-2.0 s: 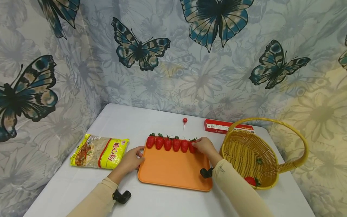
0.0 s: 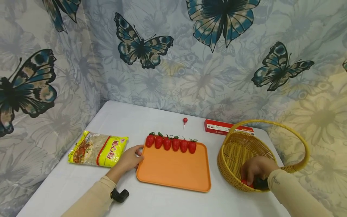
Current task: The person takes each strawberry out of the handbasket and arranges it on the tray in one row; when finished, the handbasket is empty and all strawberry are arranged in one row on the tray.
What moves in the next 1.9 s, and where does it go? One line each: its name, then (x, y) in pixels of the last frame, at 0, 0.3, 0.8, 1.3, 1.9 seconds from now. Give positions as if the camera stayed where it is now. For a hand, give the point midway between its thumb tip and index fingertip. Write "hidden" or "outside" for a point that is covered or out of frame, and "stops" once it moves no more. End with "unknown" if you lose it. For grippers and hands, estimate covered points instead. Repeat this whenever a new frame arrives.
red strawberry: (247, 182) (247, 182) (226, 152) (200, 145) (200, 145)
right hand: (253, 182) (252, 181) (233, 153) (206, 144) (208, 139)

